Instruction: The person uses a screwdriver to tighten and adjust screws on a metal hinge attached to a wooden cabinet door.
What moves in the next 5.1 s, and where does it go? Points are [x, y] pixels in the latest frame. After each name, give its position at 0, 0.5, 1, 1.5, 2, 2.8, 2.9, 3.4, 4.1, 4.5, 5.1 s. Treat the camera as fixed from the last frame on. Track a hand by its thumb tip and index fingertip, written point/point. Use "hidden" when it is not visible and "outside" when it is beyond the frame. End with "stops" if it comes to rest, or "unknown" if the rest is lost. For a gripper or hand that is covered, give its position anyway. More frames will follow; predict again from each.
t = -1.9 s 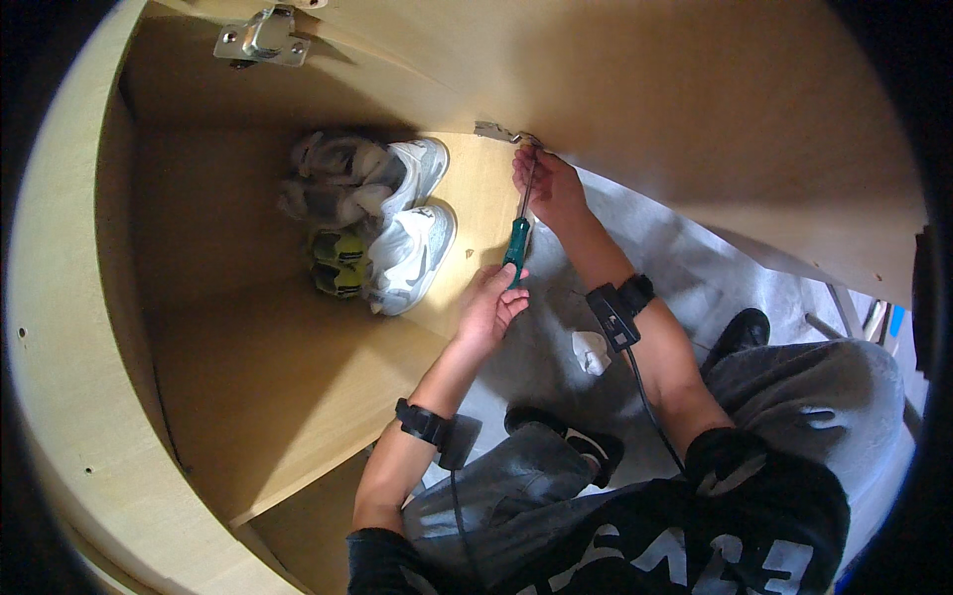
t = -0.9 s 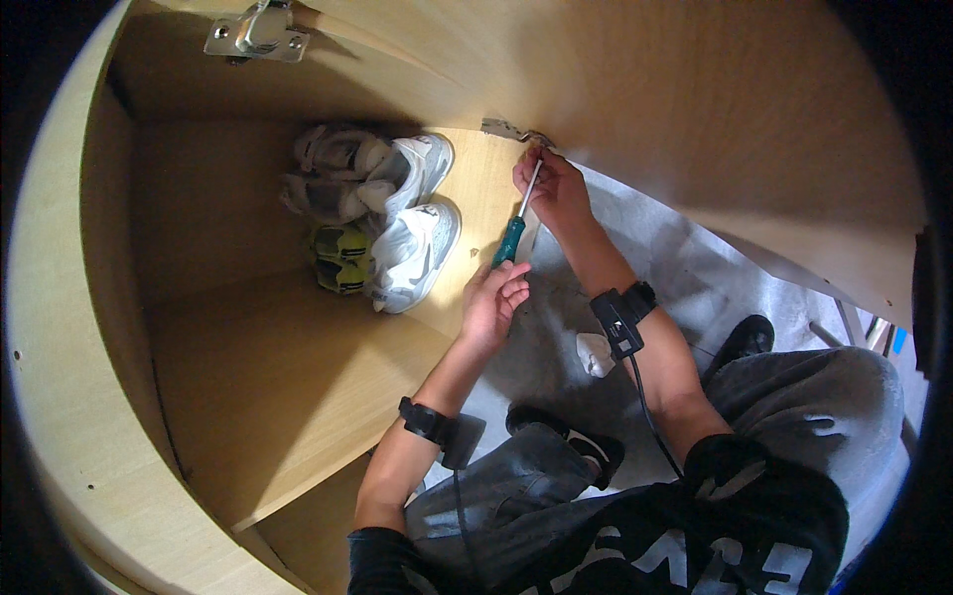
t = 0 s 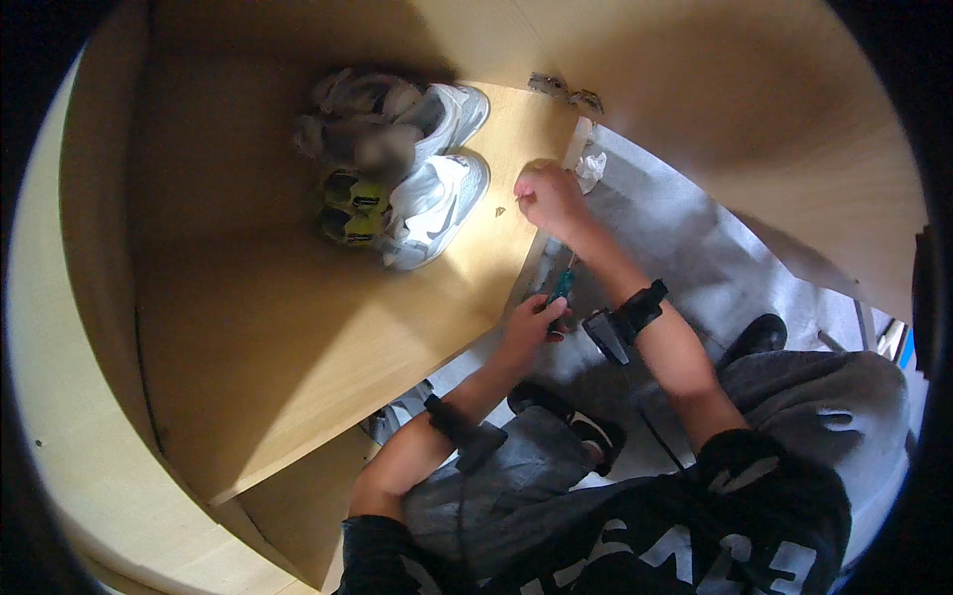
green-handled screwdriver: [566, 277] [573, 292] [583, 281] [624, 228] [634, 211] [632, 214] [633, 217] [669, 266] [747, 358] [724, 357] [726, 354]
wooden cabinet door: [744, 104] [744, 104] [744, 104] [744, 104] [744, 104] [787, 41] [799, 45] [815, 103] [569, 350] [392, 440] [412, 420]
left hand: [564, 299]/[564, 305] [568, 310]/[569, 308] [575, 299]/[578, 302] [619, 256]/[616, 260] [628, 241]/[622, 246] [624, 247]/[620, 243] [623, 247]/[619, 243] [648, 282]/[640, 284] [729, 374]/[721, 337] [711, 373]/[708, 357] [707, 370]/[698, 341]
right hand: [528, 193]/[526, 193] [516, 205]/[516, 205] [518, 200]/[524, 199] [206, 117]/[214, 96] unknown

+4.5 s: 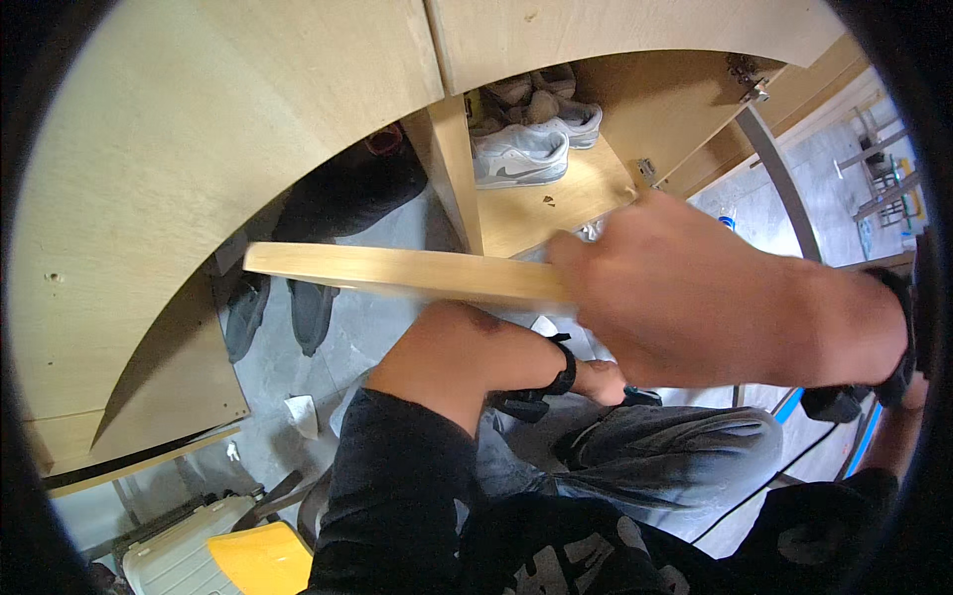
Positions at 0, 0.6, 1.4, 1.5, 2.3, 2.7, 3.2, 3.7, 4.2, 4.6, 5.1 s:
green-handled screwdriver: [633, 393] [633, 393] hidden hidden hidden hidden hidden [615, 233] [639, 120] [701, 102] [671, 85]
wooden cabinet door: [439, 283] [467, 281] [383, 274] [381, 271] [391, 288] [409, 226] [414, 214] [468, 226] stops
metal cabinet hinge: [750, 82] [750, 82] [750, 82] [750, 82] [750, 82] [750, 82] [750, 82] [750, 82] [750, 82] [750, 82] [760, 99]
left hand: [622, 399]/[616, 391] [617, 396]/[611, 379] [620, 392]/[606, 386] [622, 392]/[608, 387] [632, 387]/[619, 384] [627, 379]/[616, 377] [611, 332]/[608, 337] [614, 253]/[611, 263] [620, 149]/[616, 147] [691, 125]/[675, 112] [679, 101]/[652, 85]
right hand: [615, 318]/[594, 278] [659, 305]/[648, 269] [467, 327]/[452, 258] [463, 328]/[447, 256] [457, 342]/[440, 284] [451, 280]/[476, 259] [468, 267]/[496, 259] [666, 136]/[694, 143] [642, 126]/[652, 155] [714, 86]/[694, 97] [744, 94]/[759, 132]

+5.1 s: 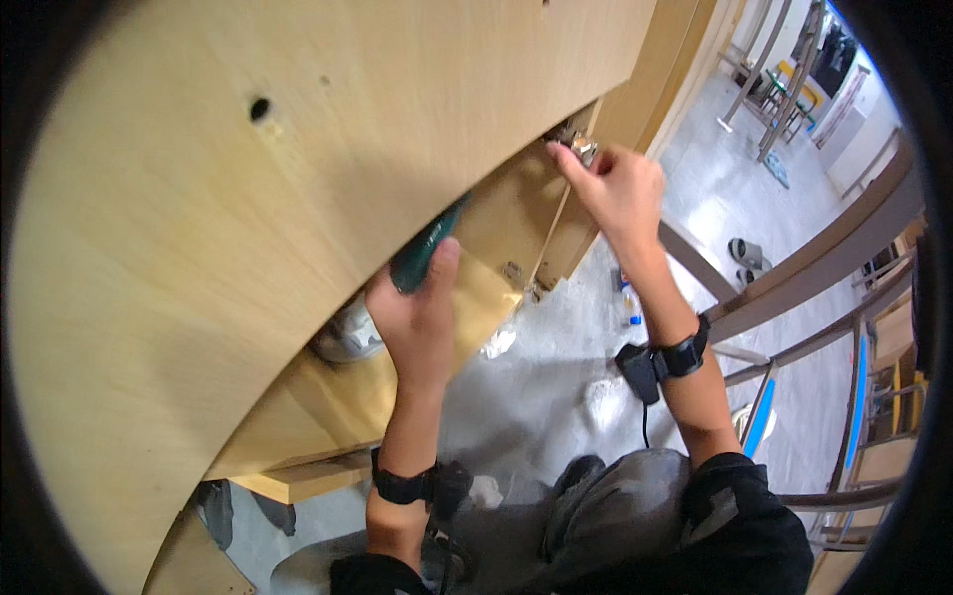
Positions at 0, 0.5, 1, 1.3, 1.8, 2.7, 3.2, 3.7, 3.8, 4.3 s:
green-handled screwdriver: [444, 220] [438, 195] [410, 237] [376, 281] [406, 258] [466, 216] [384, 268] [438, 213] [448, 211] [520, 216]
left hand: [454, 241]/[427, 229] [425, 242]/[400, 231] [416, 243]/[394, 231] [407, 246]/[385, 233] [398, 246]/[372, 232] [446, 257]/[426, 246] [419, 231]/[407, 218] [431, 230]/[422, 258] [428, 233]/[419, 263] [483, 254]/[462, 240]
right hand: [557, 153]/[596, 184] [561, 148]/[594, 163] [571, 153]/[605, 178] [571, 159]/[599, 175] [569, 159]/[577, 124] [636, 181]/[618, 159] [880, 427]/[886, 386] unknown

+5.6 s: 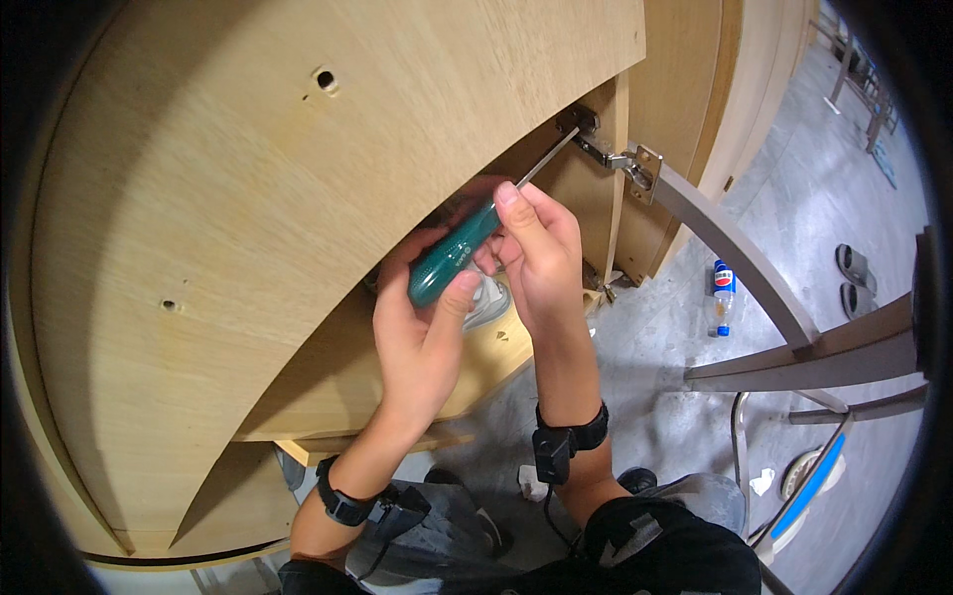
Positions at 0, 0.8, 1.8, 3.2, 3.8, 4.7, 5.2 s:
green-handled screwdriver: [490, 214] [495, 211] [498, 209] [478, 188] [479, 190] [472, 190] [479, 193]
left hand: [471, 269]/[443, 233] [473, 271]/[446, 234] [472, 276]/[444, 241] [418, 253]/[394, 224] [409, 250]/[396, 228] [399, 256]/[411, 228] [373, 256]/[414, 262]
right hand: [512, 182]/[475, 195] [515, 185]/[480, 191] [517, 184]/[490, 189] [513, 163]/[487, 164] [473, 208]/[454, 181] [455, 197]/[454, 194] [482, 204]/[466, 184]

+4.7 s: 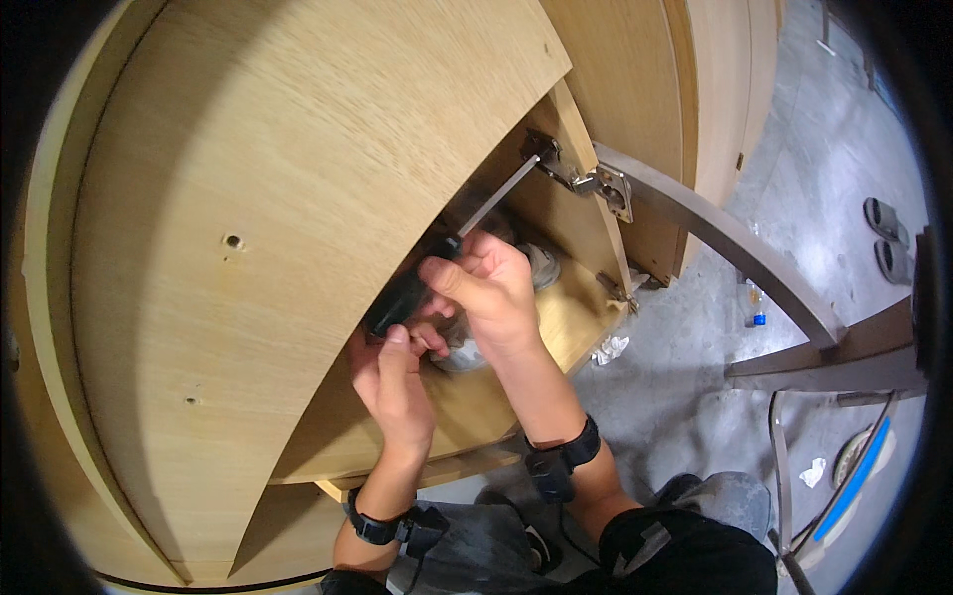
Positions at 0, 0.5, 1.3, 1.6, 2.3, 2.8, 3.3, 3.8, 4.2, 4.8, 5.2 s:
left hand: [387, 322]/[400, 290] [370, 321]/[413, 318] [377, 321]/[421, 323] [377, 322]/[427, 330] [372, 320]/[423, 328] [383, 322]/[418, 319] [375, 319]/[413, 314] [382, 305]/[413, 321] [388, 304]/[415, 319] [396, 308]/[419, 317] [368, 313]/[400, 329]
right hand: [431, 258]/[435, 250] [453, 263]/[442, 242] [436, 268]/[439, 245] [460, 263]/[437, 237] [459, 270]/[437, 235] [453, 257]/[441, 231] [437, 250]/[442, 231] [526, 269]/[527, 254] [731, 236]/[716, 201] [687, 263]/[672, 250] [471, 274]/[458, 246]

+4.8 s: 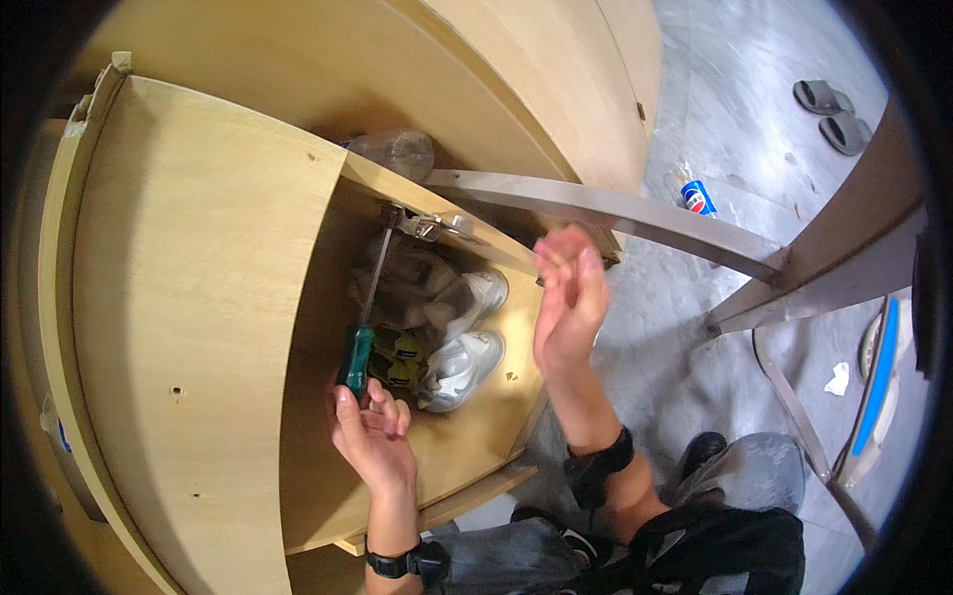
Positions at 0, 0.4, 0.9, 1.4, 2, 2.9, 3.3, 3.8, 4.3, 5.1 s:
green-handled screwdriver: [363, 326] [353, 326] [371, 333] [356, 327] [358, 331] [355, 333] [351, 330] [349, 330] [361, 336] [350, 344]
left hand: [337, 388]/[362, 388] [318, 399]/[349, 403] [319, 393]/[367, 403] [328, 408]/[351, 397] [330, 408]/[341, 389] [317, 408]/[353, 394] [312, 412]/[343, 394] [304, 419]/[339, 397] [331, 411]/[339, 394] [328, 429]/[325, 407]
right hand: [591, 252]/[574, 244] [386, 341]/[372, 319] [367, 362]/[356, 341] [364, 348]/[344, 319] [357, 344]/[363, 332] [353, 350]/[337, 335] [356, 344]/[342, 326] [354, 334]/[342, 325] [399, 269]/[359, 264] [403, 242]/[381, 237]

